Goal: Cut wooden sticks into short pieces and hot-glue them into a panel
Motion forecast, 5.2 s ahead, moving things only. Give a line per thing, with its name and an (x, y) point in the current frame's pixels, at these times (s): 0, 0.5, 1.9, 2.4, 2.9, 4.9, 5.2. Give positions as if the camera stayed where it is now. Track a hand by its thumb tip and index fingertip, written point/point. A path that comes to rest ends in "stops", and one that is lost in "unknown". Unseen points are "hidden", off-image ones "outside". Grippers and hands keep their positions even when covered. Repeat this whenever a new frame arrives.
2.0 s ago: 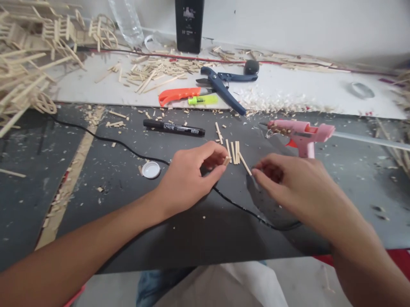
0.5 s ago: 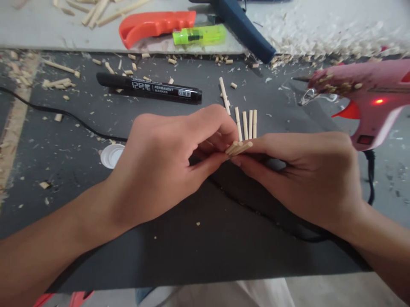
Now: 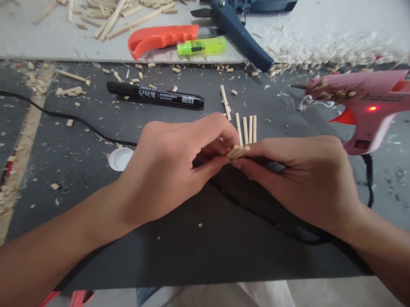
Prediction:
small panel of wooden sticks: (236, 153) (238, 157) (235, 166) (237, 169) (238, 168) (205, 100) hidden
short wooden stick: (240, 153) (241, 159) (237, 168) (238, 172) (239, 171) hidden hidden
dark blue cutting pliers: (234, 26) (234, 26) (234, 26) (234, 26) (234, 26) outside hidden
left hand: (221, 154)/(230, 156) (228, 158)/(248, 149) (221, 172)/(230, 180) (219, 176)/(229, 176) (224, 171)/(232, 173) (192, 67)/(214, 122) unknown
right hand: (241, 157)/(232, 162) (261, 152)/(251, 156) (253, 165)/(250, 179) (261, 166)/(256, 168) (259, 165)/(254, 169) outside outside

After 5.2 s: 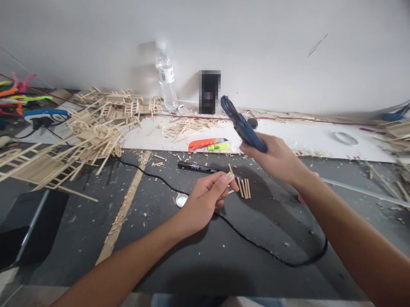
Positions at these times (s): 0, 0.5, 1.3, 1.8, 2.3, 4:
small panel of wooden sticks: (230, 178) (235, 184) hidden hidden (226, 176) (241, 194)
dark blue cutting pliers: (243, 128) (258, 188) (254, 199) (252, 196) hidden (222, 136)
left hand: (230, 175)/(235, 192) (235, 179)/(242, 201) (236, 183)/(234, 209) (236, 181)/(232, 202) (225, 175)/(229, 191) (238, 203)/(245, 182)
right hand: (241, 146)/(246, 150) (254, 203)/(255, 199) (258, 208)/(256, 203) (262, 204)/(263, 206) unknown

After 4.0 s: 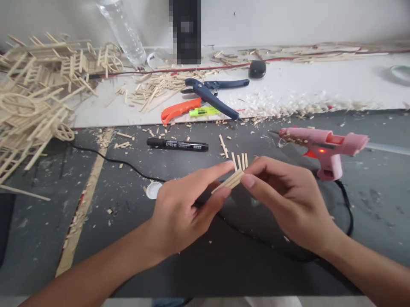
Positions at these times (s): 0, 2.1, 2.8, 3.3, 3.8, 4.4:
small panel of wooden sticks: (229, 182) (233, 220) (231, 212) (234, 201) (229, 194) (230, 195)
pink hot glue gun: (322, 145) (346, 111) (281, 75) hidden hidden (279, 190)
left hand: (225, 194)/(236, 164) (251, 222)/(237, 210) (252, 215)/(235, 201) (240, 202)/(233, 193) (236, 188)/(232, 189) (234, 190)/(234, 189)
right hand: (240, 177)/(243, 190) (303, 135)/(327, 157) (270, 96)/(281, 111) unknown

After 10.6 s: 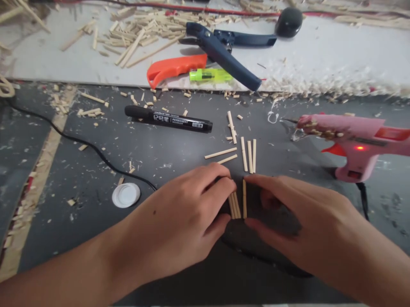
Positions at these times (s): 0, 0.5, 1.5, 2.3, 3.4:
short wooden stick: (245, 199) (240, 196) (237, 196) (239, 197) (240, 190)
right hand: (258, 210)/(246, 189) (254, 208)/(246, 195) (255, 204)/(247, 199) (258, 204)/(244, 192) (253, 197)/(248, 203)

